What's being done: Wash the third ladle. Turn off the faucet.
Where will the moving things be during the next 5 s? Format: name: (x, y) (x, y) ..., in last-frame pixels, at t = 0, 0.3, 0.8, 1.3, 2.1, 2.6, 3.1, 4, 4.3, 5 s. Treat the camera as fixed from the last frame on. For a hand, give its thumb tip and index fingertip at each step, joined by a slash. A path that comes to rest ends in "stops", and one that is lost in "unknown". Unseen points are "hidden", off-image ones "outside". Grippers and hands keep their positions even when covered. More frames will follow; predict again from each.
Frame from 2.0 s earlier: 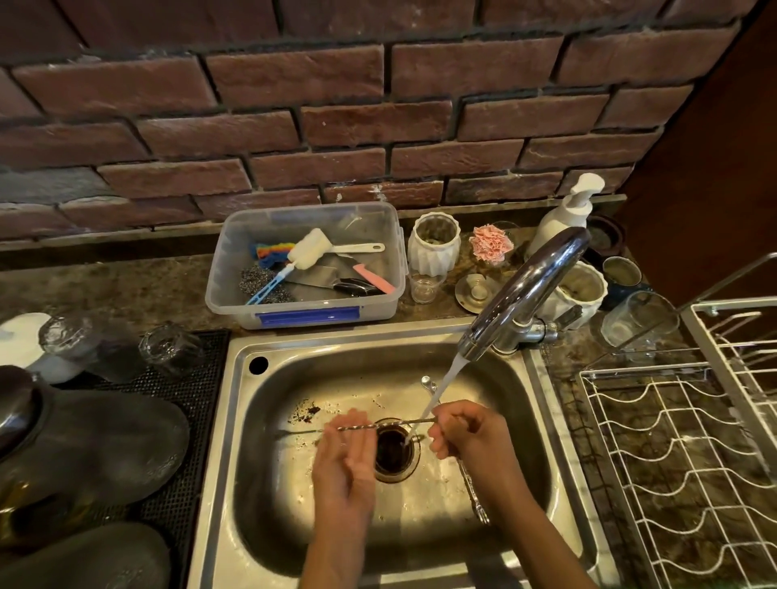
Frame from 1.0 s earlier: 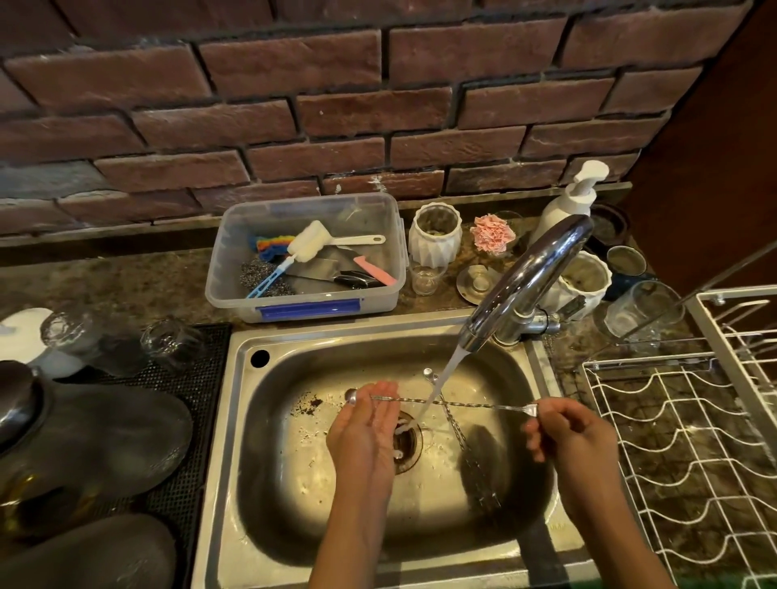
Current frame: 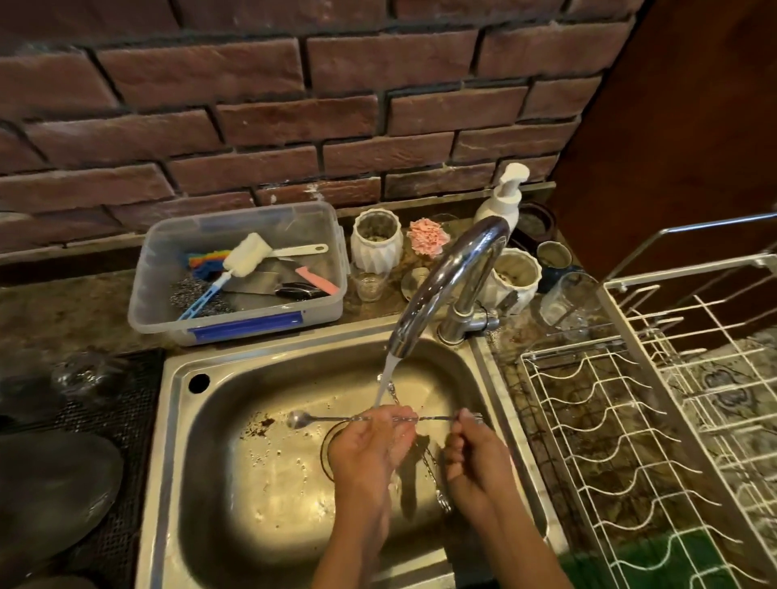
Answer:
long twisted metal bar spoon: (382, 419) (301, 428) (314, 438) (287, 441) (385, 442) (400, 447) (400, 449) (401, 460) stops
left hand: (388, 414)/(403, 411) (291, 432)/(302, 423) (299, 439)/(312, 432) (284, 433)/(298, 434) (378, 433)/(384, 434) (347, 482)/(359, 480) (333, 511)/(345, 502) (395, 584)/(369, 536) (400, 583)/(371, 530) (396, 584)/(365, 534)
right hand: (451, 417)/(450, 418) (414, 392)/(409, 396) (355, 417)/(346, 422) (404, 420)/(395, 422) (388, 443)/(386, 453) (399, 442)/(397, 442) (400, 444)/(395, 446) (455, 470)/(441, 457) (477, 402)/(469, 392) (515, 288)/(492, 293)

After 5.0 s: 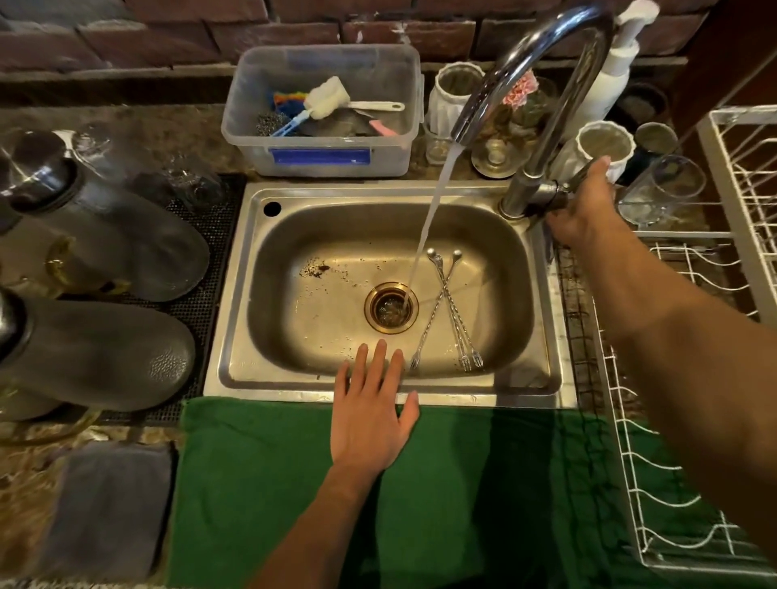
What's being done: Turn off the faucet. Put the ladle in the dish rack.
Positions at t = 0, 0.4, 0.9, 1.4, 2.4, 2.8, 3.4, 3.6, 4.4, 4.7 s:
long twisted metal bar spoon: (436, 308) (436, 308) (436, 308) (436, 308) (439, 305) (437, 305) (440, 302) (456, 288) outside outside
left hand: (411, 392)/(392, 354) (410, 392)/(393, 354) (411, 392)/(394, 356) (411, 392)/(394, 362) (496, 443)/(494, 400) (493, 444)/(493, 405) (496, 443)/(494, 403) (497, 443)/(496, 400) (501, 443)/(503, 393) (501, 442)/(504, 391)
right hand: (598, 152)/(569, 163) (589, 152)/(563, 158) (583, 148)/(572, 164) (542, 216)/(537, 212) (446, 294)/(448, 304) (433, 298)/(442, 296) (440, 297)/(444, 294) (459, 286)/(460, 286) outside outside

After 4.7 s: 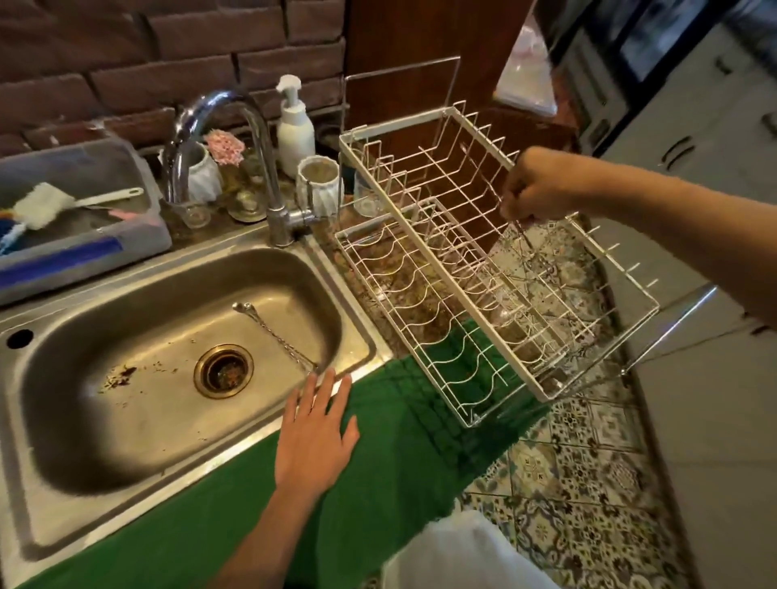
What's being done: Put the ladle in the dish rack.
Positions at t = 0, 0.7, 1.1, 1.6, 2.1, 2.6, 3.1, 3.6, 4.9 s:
long twisted metal bar spoon: (520, 228) (497, 232) (505, 245) stops
long twisted metal bar spoon: (274, 336) (274, 336) (274, 336) (274, 336) (279, 338) (281, 340) (268, 318) (304, 271) (491, 257)
right hand: (506, 212)/(511, 221) (489, 231)/(499, 230) (470, 203)/(482, 202) (268, 286)/(266, 286) (280, 330)/(282, 330) (278, 330)/(282, 331) (259, 308)/(259, 308) (286, 260)/(294, 264) (480, 242)/(487, 249)

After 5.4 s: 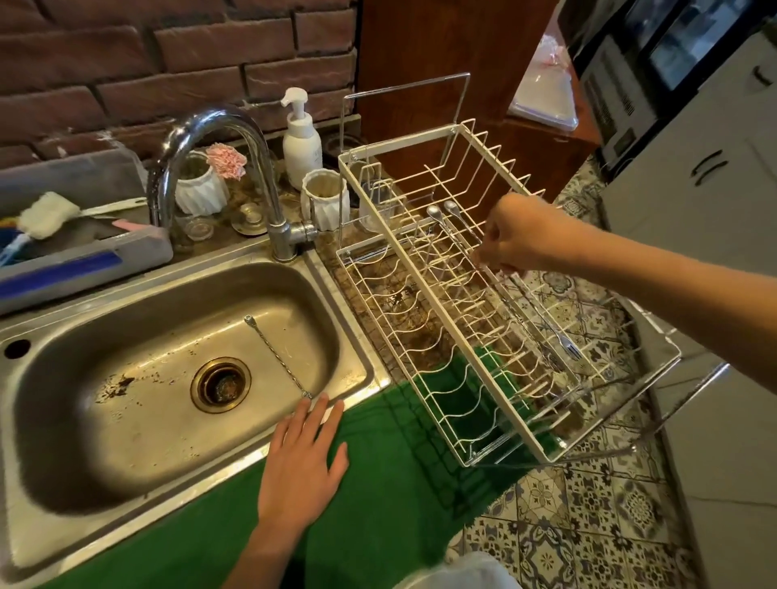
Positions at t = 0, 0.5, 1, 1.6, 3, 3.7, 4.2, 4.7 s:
long twisted metal bar spoon: (278, 357) (278, 357) (277, 357) (279, 357) (488, 260) (480, 296) stops
right hand: (473, 257)/(491, 265) (258, 283)/(257, 283) (286, 357)/(291, 356) (282, 357)/(282, 351) (481, 253)/(485, 262) (493, 292)/(482, 298) (485, 295)/(486, 301) (470, 297)/(486, 305)

